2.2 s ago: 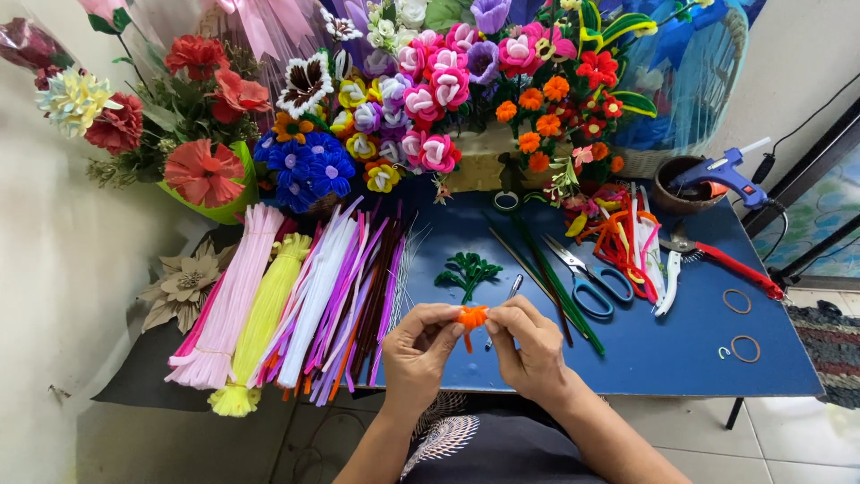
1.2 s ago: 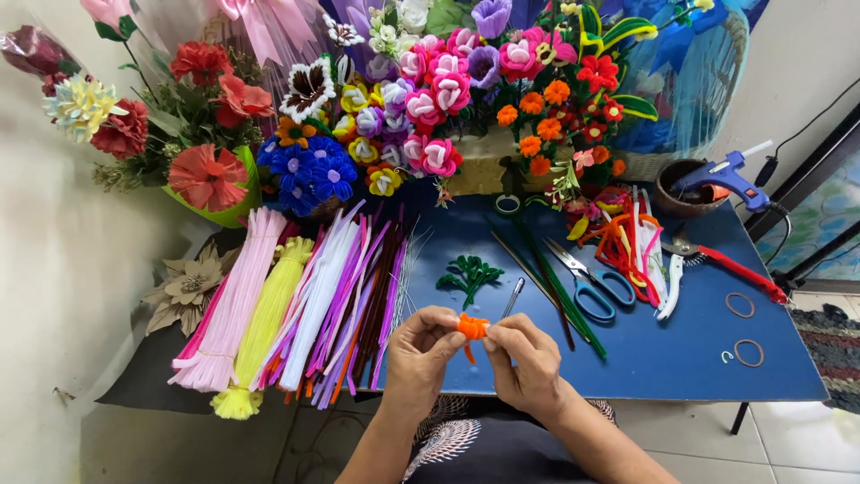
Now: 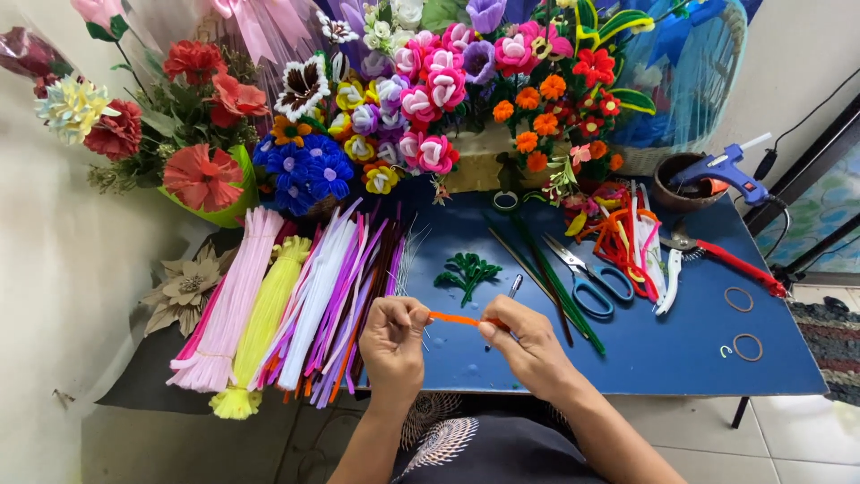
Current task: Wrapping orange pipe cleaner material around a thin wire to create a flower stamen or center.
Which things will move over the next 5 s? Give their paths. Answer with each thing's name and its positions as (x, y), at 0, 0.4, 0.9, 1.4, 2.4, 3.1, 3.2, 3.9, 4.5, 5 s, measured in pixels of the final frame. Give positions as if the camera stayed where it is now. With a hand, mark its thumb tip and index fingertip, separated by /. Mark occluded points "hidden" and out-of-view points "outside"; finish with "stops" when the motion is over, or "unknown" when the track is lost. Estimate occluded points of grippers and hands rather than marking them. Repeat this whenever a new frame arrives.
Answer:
orange pipe cleaner flower: (464, 320) (484, 327) (478, 318) (479, 316) (454, 300) (463, 304) (455, 306) (459, 314) (480, 333) (475, 328)
left hand: (421, 311)/(408, 325) (464, 334)/(474, 305) (462, 326)/(465, 319) (460, 322)/(462, 325) (444, 308)/(452, 322) (464, 316)/(474, 314) (451, 312)/(463, 324) (446, 314)/(455, 308) (468, 331)/(476, 326) (465, 329)/(472, 326)
right hand: (481, 325)/(488, 336) (472, 329)/(485, 338) (480, 320)/(485, 337) (482, 328)/(466, 323) (468, 334)/(482, 352) (466, 338)/(479, 356) (465, 339)/(482, 357) (469, 342)/(491, 355) (488, 336)/(473, 363) (486, 335)/(488, 350)

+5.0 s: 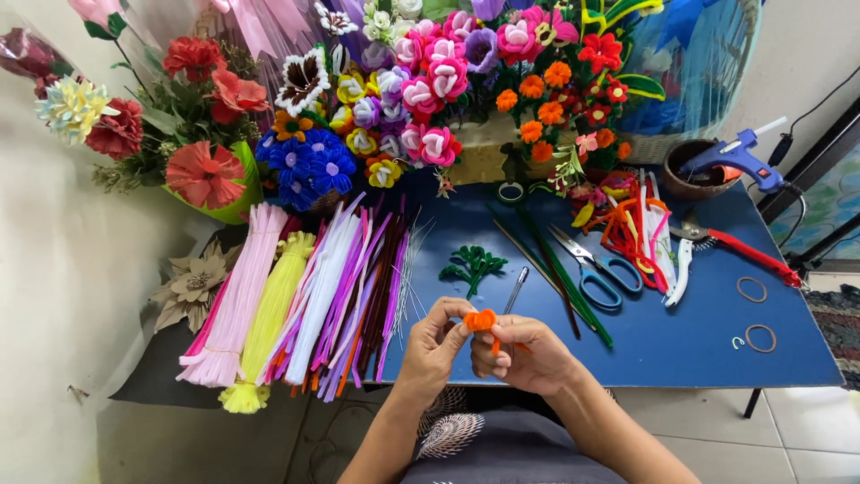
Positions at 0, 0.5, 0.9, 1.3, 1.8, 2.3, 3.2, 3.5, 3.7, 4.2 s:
orange pipe cleaner flower: (480, 321) (477, 314) (471, 325) (488, 321) (475, 323) (479, 313) (493, 337) (475, 329) (469, 322) (476, 322)
left hand: (470, 323)/(477, 320) (472, 317)/(478, 322) (474, 308)/(466, 333) (489, 332)/(493, 303) (475, 315)/(472, 326) (475, 312)/(480, 306) (488, 341)/(491, 330) (476, 333)/(474, 329) (469, 327)/(468, 321) (472, 328)/(479, 313)
right hand: (491, 329)/(493, 344) (484, 325)/(489, 340) (493, 325)/(495, 335) (497, 327)/(481, 321) (488, 324)/(491, 340) (493, 320)/(493, 325) (492, 312)/(495, 321) (478, 315)/(490, 326) (477, 324)/(489, 339) (489, 326)/(483, 340)

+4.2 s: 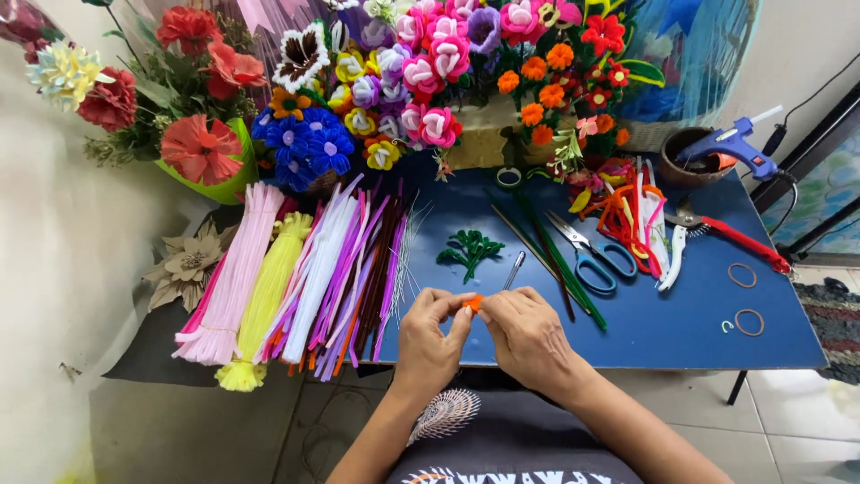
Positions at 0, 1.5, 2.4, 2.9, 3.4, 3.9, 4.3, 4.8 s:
orange pipe cleaner flower: (473, 304) (474, 320) (453, 315) (472, 336) (488, 334) (495, 313) (480, 312) (486, 328)
left hand: (469, 310)/(476, 296) (473, 311)/(476, 303) (453, 316)/(458, 302) (472, 326)/(484, 317) (501, 351)/(497, 315) (508, 331)/(501, 293) (483, 317)/(494, 306) (493, 332)/(498, 333)
right hand: (486, 307)/(480, 321) (486, 319)/(488, 331) (504, 322)/(516, 340) (492, 345)/(481, 332) (500, 335)/(509, 346) (504, 320)/(504, 320) (508, 312)/(496, 307) (504, 325)/(493, 315)

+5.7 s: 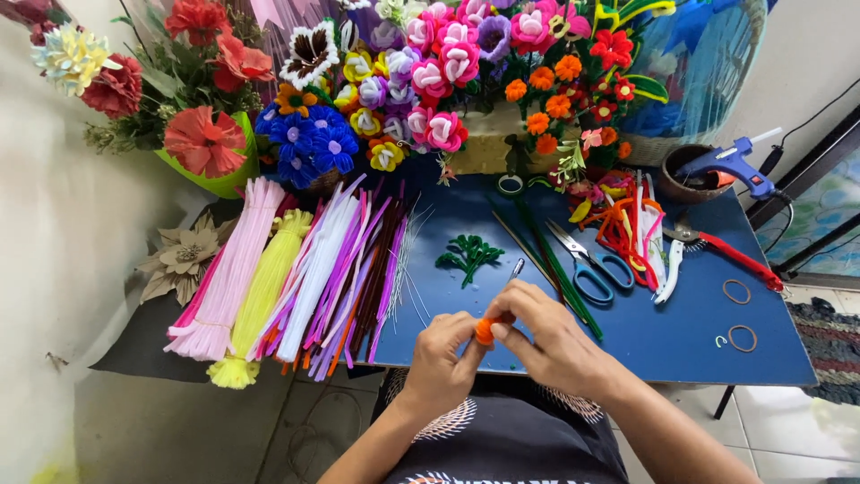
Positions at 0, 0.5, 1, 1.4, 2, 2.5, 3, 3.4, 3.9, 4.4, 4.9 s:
left hand: (491, 333)/(491, 346) (483, 325)/(493, 343) (477, 329)/(480, 337) (479, 329)/(484, 329) (473, 324)/(477, 322) (476, 324)/(476, 308) (473, 334)/(465, 327) (476, 337)/(488, 312) (473, 336)/(480, 310) (484, 348)/(483, 312) (481, 344)/(475, 320)
right hand: (494, 326)/(494, 325) (497, 324)/(502, 318) (496, 316)/(503, 320) (492, 324)/(496, 323) (488, 321)/(492, 329) (482, 319)/(477, 313) (483, 338)/(483, 317) (479, 336)/(484, 324) (487, 334)/(488, 325) (493, 334)/(496, 334) (490, 343)/(490, 333)

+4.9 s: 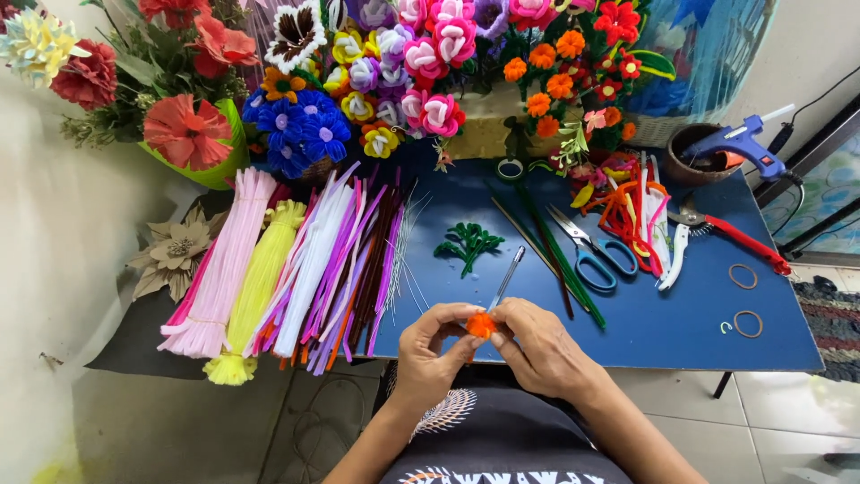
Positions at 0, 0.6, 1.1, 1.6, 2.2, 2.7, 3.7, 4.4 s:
orange pipe cleaner flower: (480, 325) (480, 323) (486, 329) (487, 330) (472, 323) (469, 321) (510, 302) (508, 301)
left hand: (482, 338)/(476, 314) (482, 331)/(481, 311) (480, 338)/(477, 319) (495, 339)/(487, 321) (486, 334)/(480, 314) (481, 328)/(481, 314) (454, 303)/(467, 283) (434, 303)/(457, 286)
right hand: (492, 337)/(492, 326) (492, 332)/(488, 324) (495, 341)/(481, 309) (500, 331)/(490, 328) (495, 330)/(481, 325) (489, 328)/(484, 322) (514, 305)/(489, 301) (513, 304)/(486, 300)

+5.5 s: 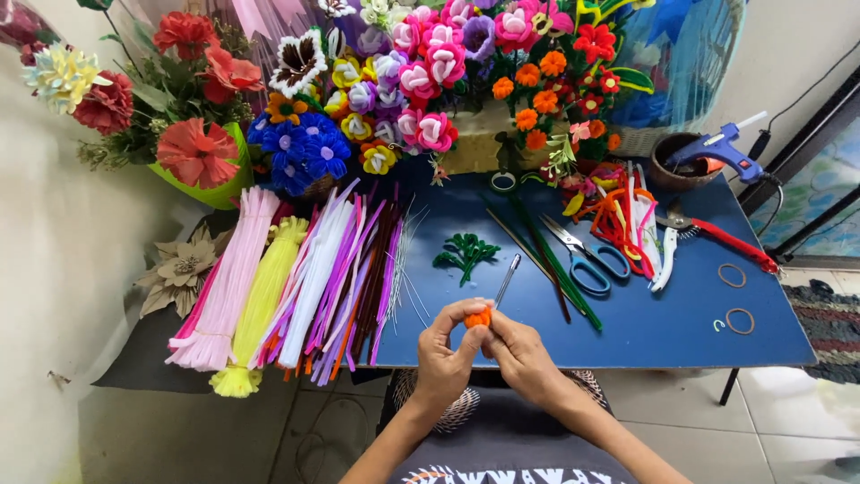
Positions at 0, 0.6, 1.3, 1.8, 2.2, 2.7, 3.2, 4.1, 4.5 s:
orange pipe cleaner flower: (478, 319) (492, 322) (480, 320) (481, 325) (485, 331) (494, 338) (489, 333) (490, 335) (488, 344)
left hand: (483, 326)/(485, 310) (469, 335)/(470, 297) (472, 324)/(481, 305) (471, 322)/(476, 300) (484, 338)/(484, 320) (483, 342)/(484, 332) (488, 341)/(491, 320) (482, 337)/(483, 321) (474, 330)/(495, 327)
right hand: (483, 332)/(469, 324) (496, 327)/(484, 328) (494, 327)/(489, 336) (486, 337)/(490, 321) (498, 337)/(498, 336) (506, 335)/(499, 337) (503, 335)/(498, 329) (503, 339)/(496, 336) (498, 345)/(495, 352)

